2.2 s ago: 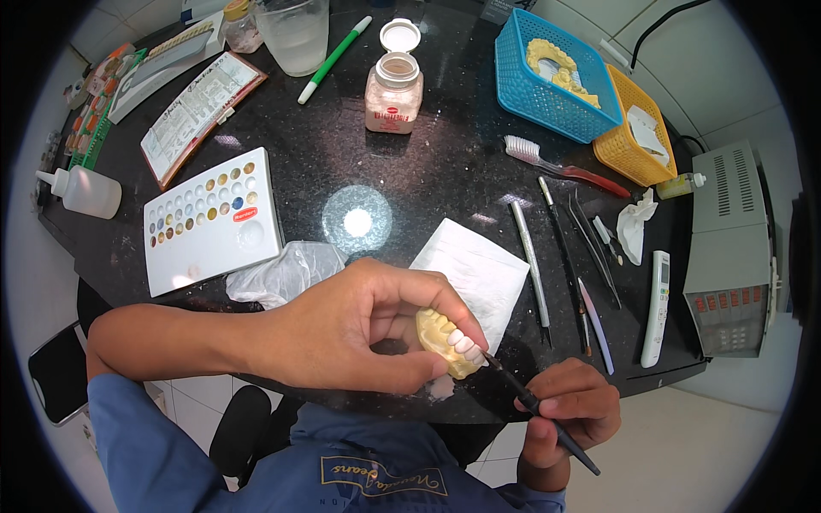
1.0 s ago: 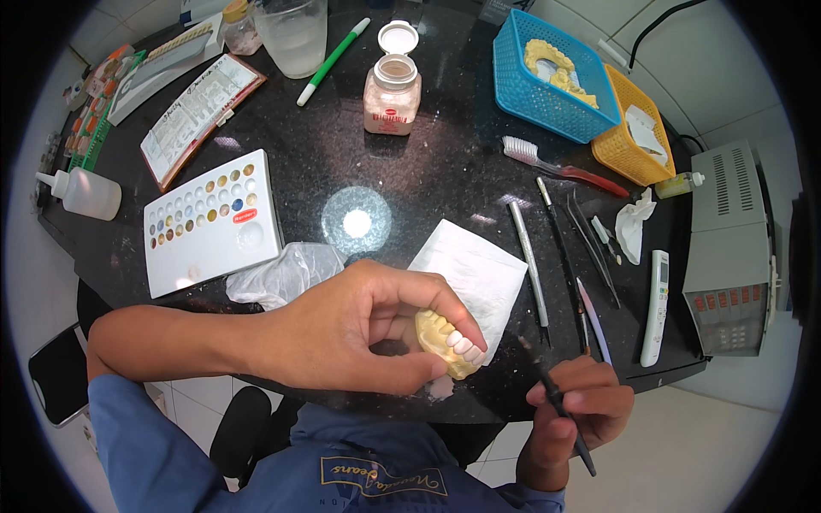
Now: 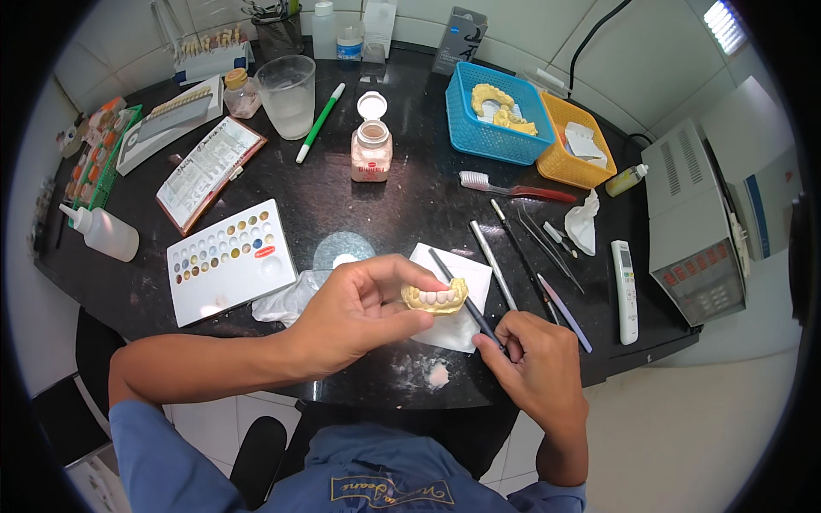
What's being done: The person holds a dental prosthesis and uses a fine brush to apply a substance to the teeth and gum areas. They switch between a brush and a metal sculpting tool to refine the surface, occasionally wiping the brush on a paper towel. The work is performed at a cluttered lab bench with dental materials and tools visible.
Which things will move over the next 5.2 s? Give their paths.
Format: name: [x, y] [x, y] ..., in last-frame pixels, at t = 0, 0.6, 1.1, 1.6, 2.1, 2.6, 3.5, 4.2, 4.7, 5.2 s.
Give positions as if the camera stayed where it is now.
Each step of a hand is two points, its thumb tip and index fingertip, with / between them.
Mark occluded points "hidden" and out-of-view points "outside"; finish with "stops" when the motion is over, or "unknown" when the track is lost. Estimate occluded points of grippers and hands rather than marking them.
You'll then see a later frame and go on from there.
yellow dental model with white teeth: [435, 299] [434, 295] [438, 311] [436, 312] [431, 312] [443, 308] [441, 305] [443, 321] stops
dark blue-black fine brush: [475, 312] [451, 285] stops
crumpled white tissue: [582, 223] [576, 219] [494, 242] [455, 266] [456, 272] [530, 252] stops
silver metal sculpting knife: [495, 269] [495, 269] [495, 269] [495, 269] [495, 269] [495, 269] [575, 281] [489, 354] [481, 361] [475, 362]
left hand: [428, 327]/[439, 292] [427, 317]/[437, 288] [436, 330]/[450, 301] [436, 328]/[453, 302] [436, 329]/[448, 302] [434, 333]/[451, 303] [433, 330]/[450, 296] [431, 346]/[443, 311] stops
right hand: [487, 341]/[508, 345] [563, 218]/[586, 220] [519, 264]/[514, 242] [485, 316]/[470, 287] [479, 330]/[463, 296] [592, 220]/[601, 197] [555, 327]/[567, 303] [460, 370]/[489, 350] [457, 376]/[490, 362] [451, 379]/[485, 364]

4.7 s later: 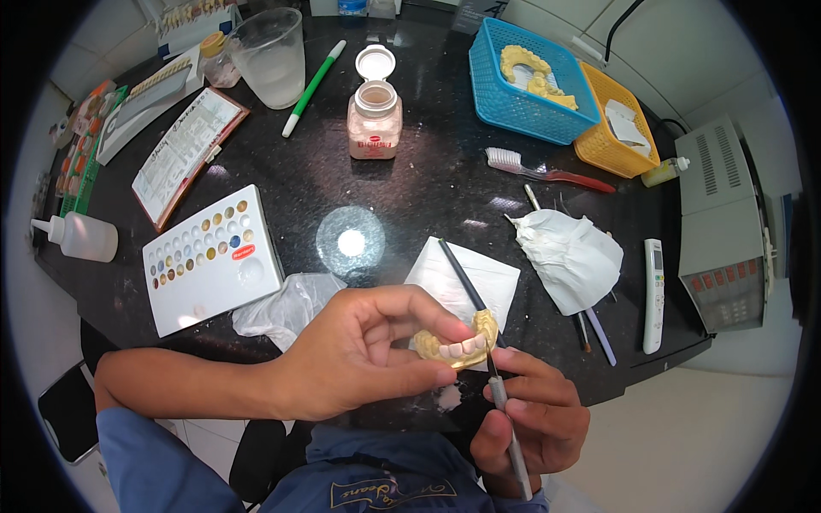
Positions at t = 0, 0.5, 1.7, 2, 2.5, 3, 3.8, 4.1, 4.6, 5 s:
right hand: [474, 409]/[514, 400] [466, 410]/[508, 400] [465, 411]/[507, 399] [465, 415]/[507, 402] [461, 414]/[504, 402] [462, 415]/[505, 402] [467, 403]/[503, 397] stops

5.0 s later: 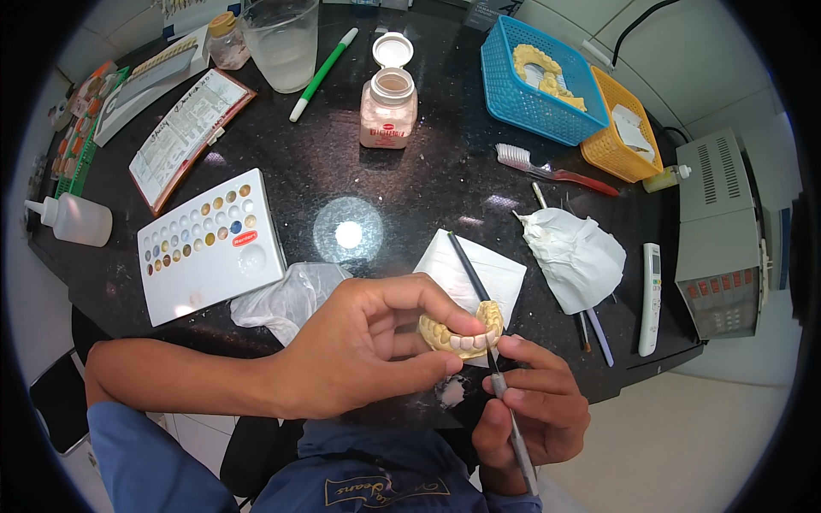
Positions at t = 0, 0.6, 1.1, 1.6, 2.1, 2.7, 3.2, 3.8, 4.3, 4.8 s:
yellow dental model with white teeth: [464, 337] [466, 336] [469, 319] [462, 305] [459, 310] [410, 349] [440, 366] [447, 372] stops
silver metal sculpting knife: [511, 418] [545, 420] [573, 411] [595, 309] [532, 266] stops
black brush with orange bristles and white end: [581, 327] [581, 327] [581, 327] [581, 327] [581, 327] [581, 327] [592, 307] [647, 403] [553, 438] [550, 434]
left hand: [454, 368]/[476, 331] [454, 367]/[476, 327] [453, 351]/[471, 308] [451, 337]/[465, 293] [448, 336]/[464, 297] [389, 393]/[383, 329] [436, 400]/[435, 360] [451, 406]/[465, 365] [457, 409]/[467, 368] unknown
right hand: [476, 399]/[510, 390] [519, 419]/[559, 394] [624, 434]/[630, 344] [568, 335]/[582, 347] [524, 340]/[537, 321] [623, 315]/[624, 308] [589, 316]/[599, 297] [641, 406]/[646, 385] [528, 449]/[558, 425] [522, 449]/[552, 424]

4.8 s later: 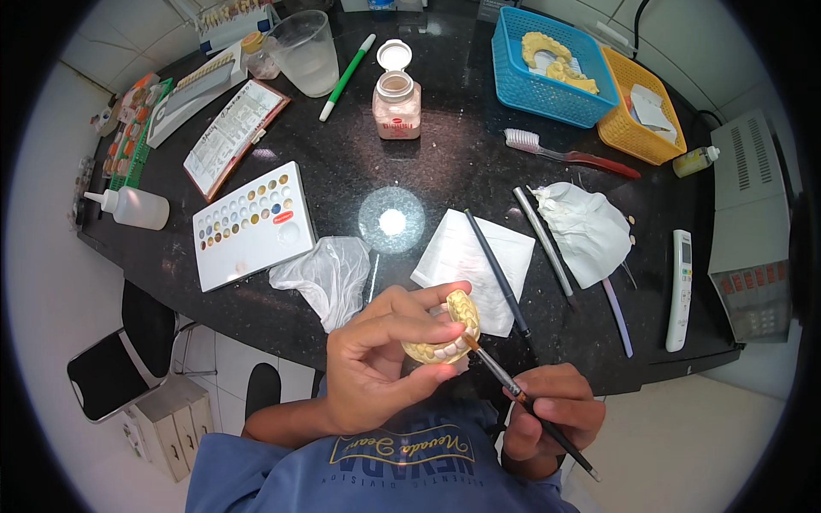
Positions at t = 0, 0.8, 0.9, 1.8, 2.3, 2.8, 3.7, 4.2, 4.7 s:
yellow dental model with white teeth: [446, 339] [446, 341] [447, 338] [445, 341] [445, 341] [444, 343] [446, 344] [437, 336] [429, 330]
black brush with orange bristles and white end: [531, 405] [532, 412] [525, 409] [523, 414] [519, 415] [518, 418] [516, 419] [552, 412] [508, 439]
right hand: [511, 421]/[545, 401] [510, 432]/[548, 409] [507, 433]/[543, 407] [499, 419]/[536, 410] [498, 425]/[534, 410] [495, 422]/[531, 412] [499, 434]/[533, 413] [546, 424]/[566, 393] [512, 426]/[536, 406]

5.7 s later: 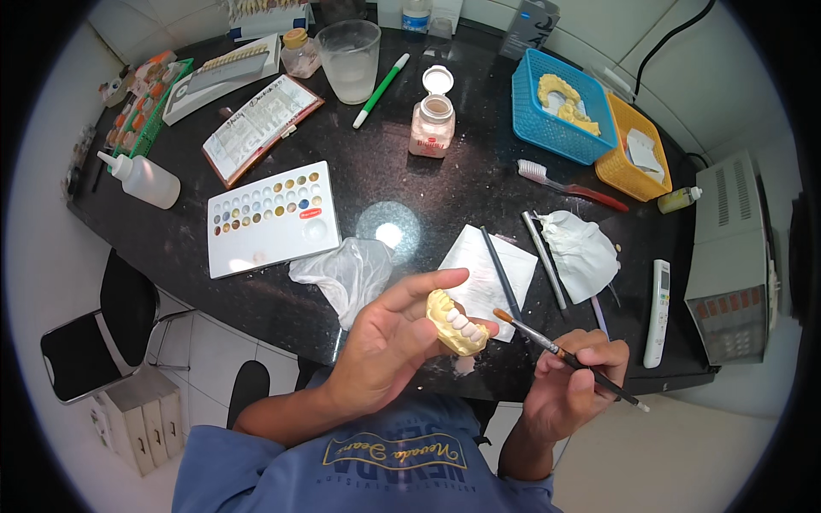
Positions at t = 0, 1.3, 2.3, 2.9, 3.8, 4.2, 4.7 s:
black brush with orange bristles and white end: [571, 359] [561, 363] [560, 373] [570, 370] [575, 375] [581, 375] [495, 439]
left hand: [430, 323]/[461, 274] [433, 326]/[465, 279] [432, 324]/[464, 275] [436, 331]/[459, 277] [434, 333]/[463, 279] [446, 329]/[461, 279] [444, 315]/[461, 268]
right hand: [585, 375]/[583, 353] [581, 379]/[578, 358] [573, 386]/[571, 366] [581, 380]/[575, 359] [591, 386]/[586, 368] [590, 404]/[589, 380] [470, 438]/[467, 428]

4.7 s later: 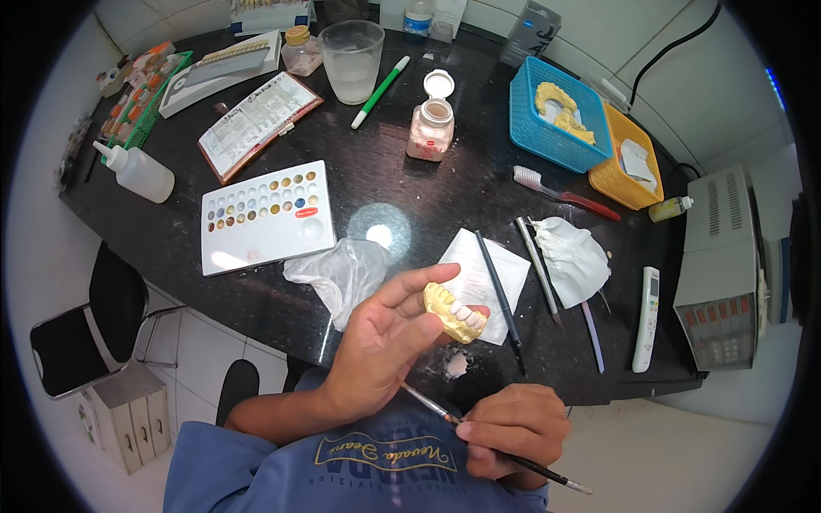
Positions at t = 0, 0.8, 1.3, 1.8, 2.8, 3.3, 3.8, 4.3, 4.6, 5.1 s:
yellow dental model with white teeth: [454, 314] [448, 317] [445, 317] [446, 318] [458, 315] [445, 298] [449, 324] [443, 323] [446, 329] [449, 341]
silver metal sculpting knife: [539, 269] [539, 269] [539, 269] [539, 269] [539, 269] [539, 269] [539, 269] [539, 269] [547, 266] [545, 385]
black brush with orange bristles and white end: [488, 440] [545, 369] [544, 374] [543, 375] [543, 376] [563, 368] [568, 274] [521, 256] stops
left hand: [439, 317]/[455, 271] [429, 318]/[457, 271] [427, 309]/[453, 267] [426, 306]/[452, 266] [454, 289]/[480, 280] [432, 278]/[456, 262] [432, 320]/[444, 290] [422, 324]/[437, 287] [424, 329]/[439, 293] [428, 336]/[443, 304]
right hand: [463, 439]/[460, 429] [559, 385]/[555, 361] [560, 390]/[558, 367] [557, 392]/[555, 366] [558, 393]/[558, 372] [565, 380]/[571, 359] [559, 299]/[573, 320] [565, 306]/[573, 296] [563, 308]/[568, 284] [531, 391]/[557, 374]

